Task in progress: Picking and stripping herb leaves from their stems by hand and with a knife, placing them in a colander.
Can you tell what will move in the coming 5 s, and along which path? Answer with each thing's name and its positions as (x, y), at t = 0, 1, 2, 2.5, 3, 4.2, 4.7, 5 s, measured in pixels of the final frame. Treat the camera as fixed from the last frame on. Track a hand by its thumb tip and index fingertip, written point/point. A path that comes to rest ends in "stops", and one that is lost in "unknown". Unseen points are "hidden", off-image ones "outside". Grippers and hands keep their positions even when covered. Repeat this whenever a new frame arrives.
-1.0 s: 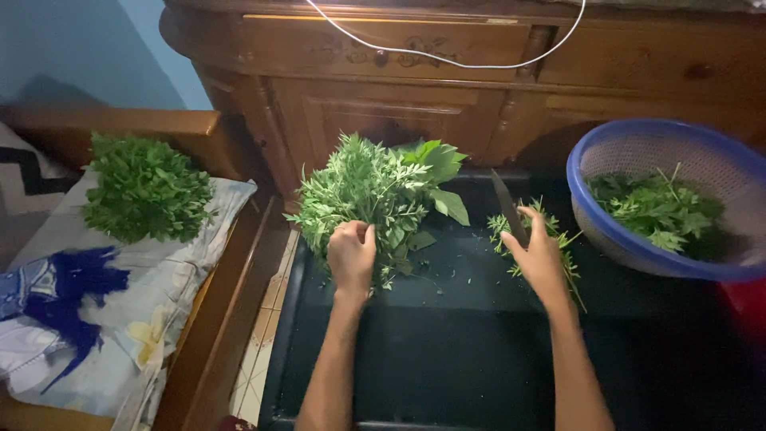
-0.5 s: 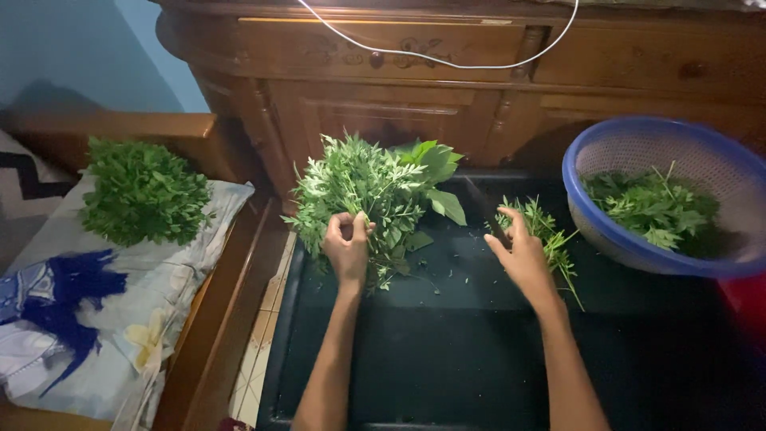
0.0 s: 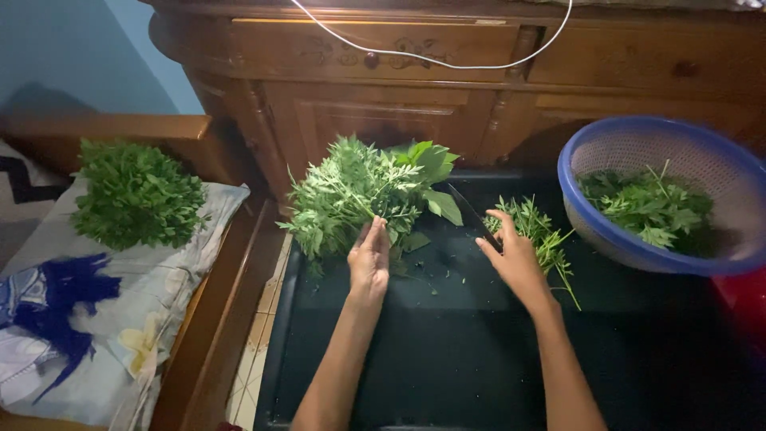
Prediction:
kitchen knife: (474, 215) (468, 241) (424, 243) (450, 248) (456, 249) (494, 220) (609, 144) (530, 187)
leafy herb sprig: (377, 192) (454, 179) (466, 193) (463, 197) (467, 198) (469, 217) (483, 209) (474, 211)
left hand: (376, 225)/(371, 222) (426, 241)/(428, 227) (422, 243)/(428, 230) (423, 243)/(428, 235) (430, 247)/(438, 237) (436, 248)/(437, 241) (435, 241)/(434, 240) (436, 248)/(435, 237)
right hand: (479, 242)/(492, 209) (459, 245)/(459, 209) (447, 262)/(433, 220) (444, 257)/(443, 232) (451, 253)/(450, 235) (494, 233)/(503, 222) (593, 173)/(620, 151) (514, 204)/(516, 197)

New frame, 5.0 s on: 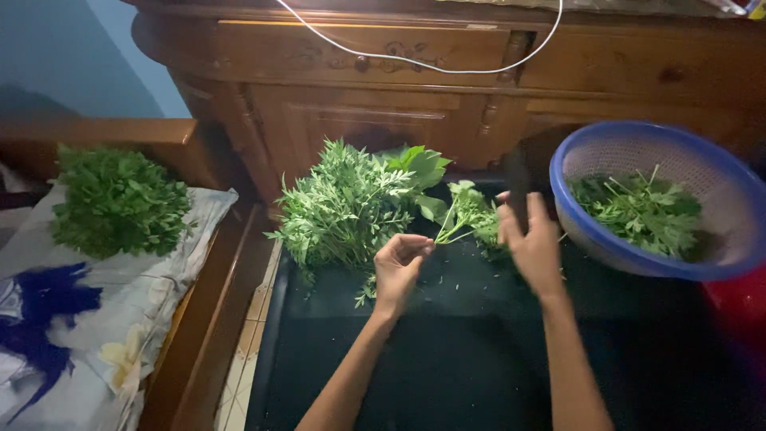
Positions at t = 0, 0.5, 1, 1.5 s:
kitchen knife: (517, 189) (434, 226) (447, 229) hidden
left hand: (426, 251)/(425, 240) (424, 245)/(417, 220) (424, 244)/(419, 221) (419, 249)/(427, 230)
right hand: (502, 206)/(503, 199) (444, 250)/(441, 212) (455, 243)/(456, 212) (462, 235)/(465, 220)

